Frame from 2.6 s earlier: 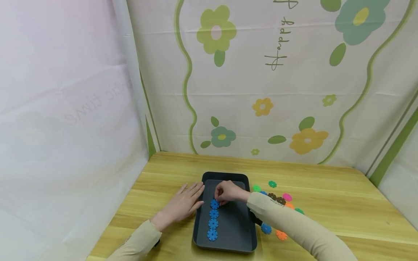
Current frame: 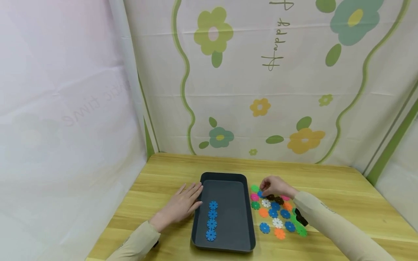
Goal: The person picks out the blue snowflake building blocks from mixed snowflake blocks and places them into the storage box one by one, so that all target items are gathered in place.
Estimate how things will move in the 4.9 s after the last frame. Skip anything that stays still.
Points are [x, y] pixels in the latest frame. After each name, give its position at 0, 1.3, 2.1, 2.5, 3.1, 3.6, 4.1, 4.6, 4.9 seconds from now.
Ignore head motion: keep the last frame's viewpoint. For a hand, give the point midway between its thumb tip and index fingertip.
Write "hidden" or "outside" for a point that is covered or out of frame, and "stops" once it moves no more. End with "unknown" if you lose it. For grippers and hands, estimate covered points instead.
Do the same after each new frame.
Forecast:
blue snowflake block: [261, 194] [262, 192] [234, 182] [218, 187] [214, 194] stops
right hand: [263, 195] [264, 190] [237, 180] [220, 184] [215, 191] [215, 193] [215, 193] [216, 192] [217, 190]

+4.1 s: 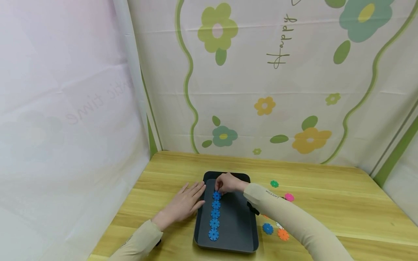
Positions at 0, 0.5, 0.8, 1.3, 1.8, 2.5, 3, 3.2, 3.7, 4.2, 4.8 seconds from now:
blue snowflake block: [294, 228] [294, 228] [294, 228] [294, 228] [294, 228] [294, 228] [293, 228] [293, 227] [293, 227] [292, 228] [275, 221]
right hand: [218, 193] [219, 192] [220, 190] [238, 187] [266, 195] [294, 218] [297, 231] [296, 232] [296, 231] [294, 228] [277, 221]

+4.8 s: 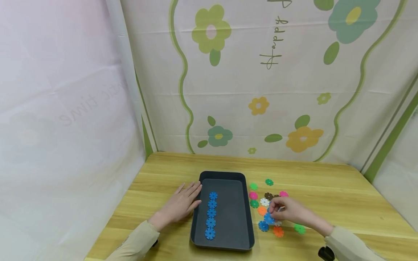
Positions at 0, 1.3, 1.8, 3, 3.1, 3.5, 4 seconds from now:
blue snowflake block: [270, 218] [232, 226] [229, 232] stops
right hand: [272, 218] [233, 224] [230, 231] [241, 217] [246, 215] [266, 211] [284, 212]

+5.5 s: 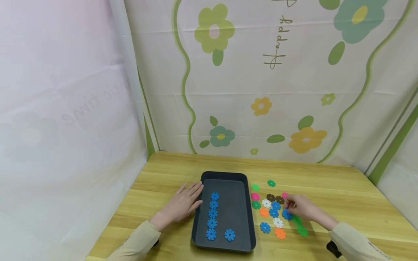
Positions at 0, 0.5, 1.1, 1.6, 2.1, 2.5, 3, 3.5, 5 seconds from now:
blue snowflake block: [287, 215] [279, 208] [253, 206] [235, 216] [232, 221] stops
right hand: [289, 213] [280, 207] [255, 204] [236, 213] [232, 219] [232, 220] [231, 220] [231, 220] [257, 208]

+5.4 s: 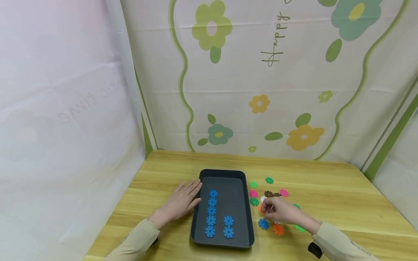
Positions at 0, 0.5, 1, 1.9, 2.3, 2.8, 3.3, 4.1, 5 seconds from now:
blue snowflake block: [263, 224] [263, 224] [264, 223] [260, 207] [247, 203] [233, 208] [232, 210] [228, 211] [228, 212]
right hand: [264, 219] [266, 228] [266, 228] [261, 206] [249, 201] [233, 205] [231, 208] [227, 208] [227, 208]

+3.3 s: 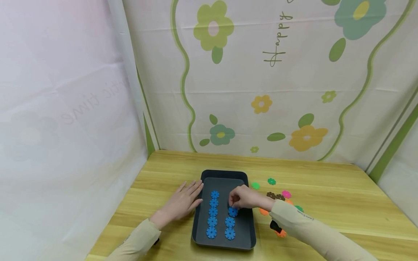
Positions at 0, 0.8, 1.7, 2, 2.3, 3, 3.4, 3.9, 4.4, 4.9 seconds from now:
right hand: [233, 209] [229, 209] [229, 209] [232, 204] [241, 197] [270, 203] [279, 207] [279, 207] [280, 208] [280, 204]

